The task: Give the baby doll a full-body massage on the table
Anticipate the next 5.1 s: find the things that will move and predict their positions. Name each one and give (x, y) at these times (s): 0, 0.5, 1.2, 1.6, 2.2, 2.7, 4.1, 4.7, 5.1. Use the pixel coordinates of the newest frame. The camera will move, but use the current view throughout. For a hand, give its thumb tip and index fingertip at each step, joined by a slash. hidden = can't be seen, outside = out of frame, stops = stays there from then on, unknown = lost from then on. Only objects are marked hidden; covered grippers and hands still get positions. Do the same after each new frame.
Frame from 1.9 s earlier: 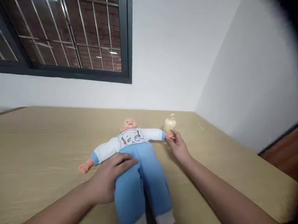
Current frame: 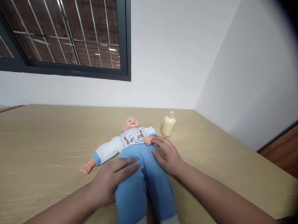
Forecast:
left hand: (129, 183)/(140, 167) (127, 186)/(144, 172) (126, 169)/(135, 157) (128, 167)/(137, 159) (126, 183)/(137, 161) (126, 183)/(139, 167) (130, 186)/(141, 166) (127, 180)/(138, 165) (128, 173)/(138, 163)
right hand: (155, 151)/(151, 140) (168, 135)/(169, 136) (158, 150)/(158, 132) (150, 164)/(146, 142) (168, 134)/(171, 129) (167, 139)/(167, 134) (169, 133)/(167, 128) (170, 132)/(169, 134) (153, 154)/(153, 137)

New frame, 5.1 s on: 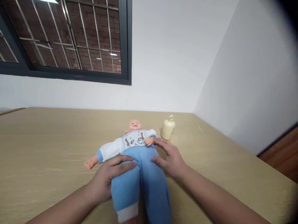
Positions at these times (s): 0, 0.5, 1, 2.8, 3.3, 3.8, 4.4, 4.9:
baby doll in blue overalls: (138, 153) (137, 154) (138, 152) (135, 151) (133, 164) (138, 167) (136, 165) (132, 164)
left hand: (129, 178)/(138, 167) (130, 179)/(138, 167) (128, 185)/(140, 169) (117, 159)/(120, 150) (118, 147)/(117, 143) (127, 160)/(131, 153) (113, 152)/(116, 145) (111, 149)/(112, 142)
right hand: (153, 158)/(154, 141) (151, 164)/(148, 146) (168, 139)/(167, 137) (153, 182)/(145, 172) (152, 203)/(141, 185) (148, 175)/(142, 166) (166, 222)/(140, 197) (151, 223)/(134, 211)

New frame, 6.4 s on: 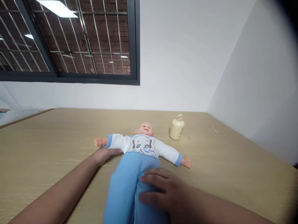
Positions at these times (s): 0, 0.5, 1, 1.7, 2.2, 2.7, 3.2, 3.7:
baby doll in blue overalls: (140, 161) (140, 160) (141, 158) (140, 156) (139, 156) (142, 154) (143, 157) (140, 157)
left hand: (123, 150)/(123, 145) (125, 147)/(124, 144) (128, 148)/(131, 135) unknown
right hand: (155, 218)/(141, 200) (153, 210)/(142, 189) (154, 175)/(145, 165) (151, 213)/(140, 190) (149, 221)/(138, 210) (155, 168)/(147, 162) (154, 172)/(145, 161) (157, 214)/(139, 195)

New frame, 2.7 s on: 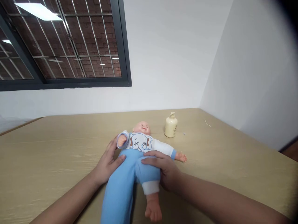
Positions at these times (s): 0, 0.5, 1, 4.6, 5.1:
baby doll in blue overalls: (136, 156) (137, 159) (135, 158) (137, 163) (135, 164)
left hand: (124, 154)/(122, 137) (126, 158)/(126, 139) (111, 145)/(112, 139) (118, 148)/(114, 141) (110, 145)/(110, 141)
right hand: (150, 168)/(142, 163) (149, 172)/(139, 163) (154, 214)/(135, 198) (151, 203)/(139, 197) outside/(136, 222)

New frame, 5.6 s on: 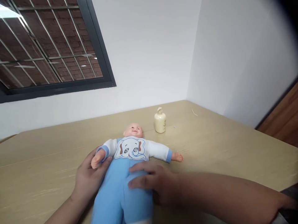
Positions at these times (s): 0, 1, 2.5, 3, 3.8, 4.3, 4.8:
baby doll in blue overalls: (129, 166) (130, 165) (111, 182) (108, 190) (122, 157) (127, 156) (128, 156)
left hand: (109, 157)/(104, 149) (93, 150)/(88, 145) unknown
right hand: (144, 197)/(131, 190) (152, 223)/(126, 208) (141, 219)/(130, 194) (147, 207)/(134, 152) (139, 178)/(139, 146) (139, 176)/(144, 139) (139, 178)/(146, 138)

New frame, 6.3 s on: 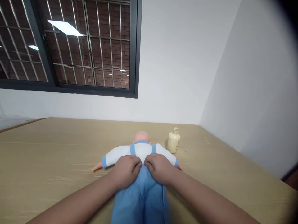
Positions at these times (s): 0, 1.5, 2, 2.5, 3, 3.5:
left hand: (139, 165)/(139, 171) (141, 163)/(142, 164) (142, 162)/(143, 159) (143, 162)/(142, 152) (143, 162)/(141, 150) (142, 162)/(139, 150)
right hand: (148, 166)/(146, 168) (146, 161)/(144, 163) (145, 161)/(144, 158) (144, 162)/(144, 152) (144, 163)/(146, 150) (145, 162)/(148, 150)

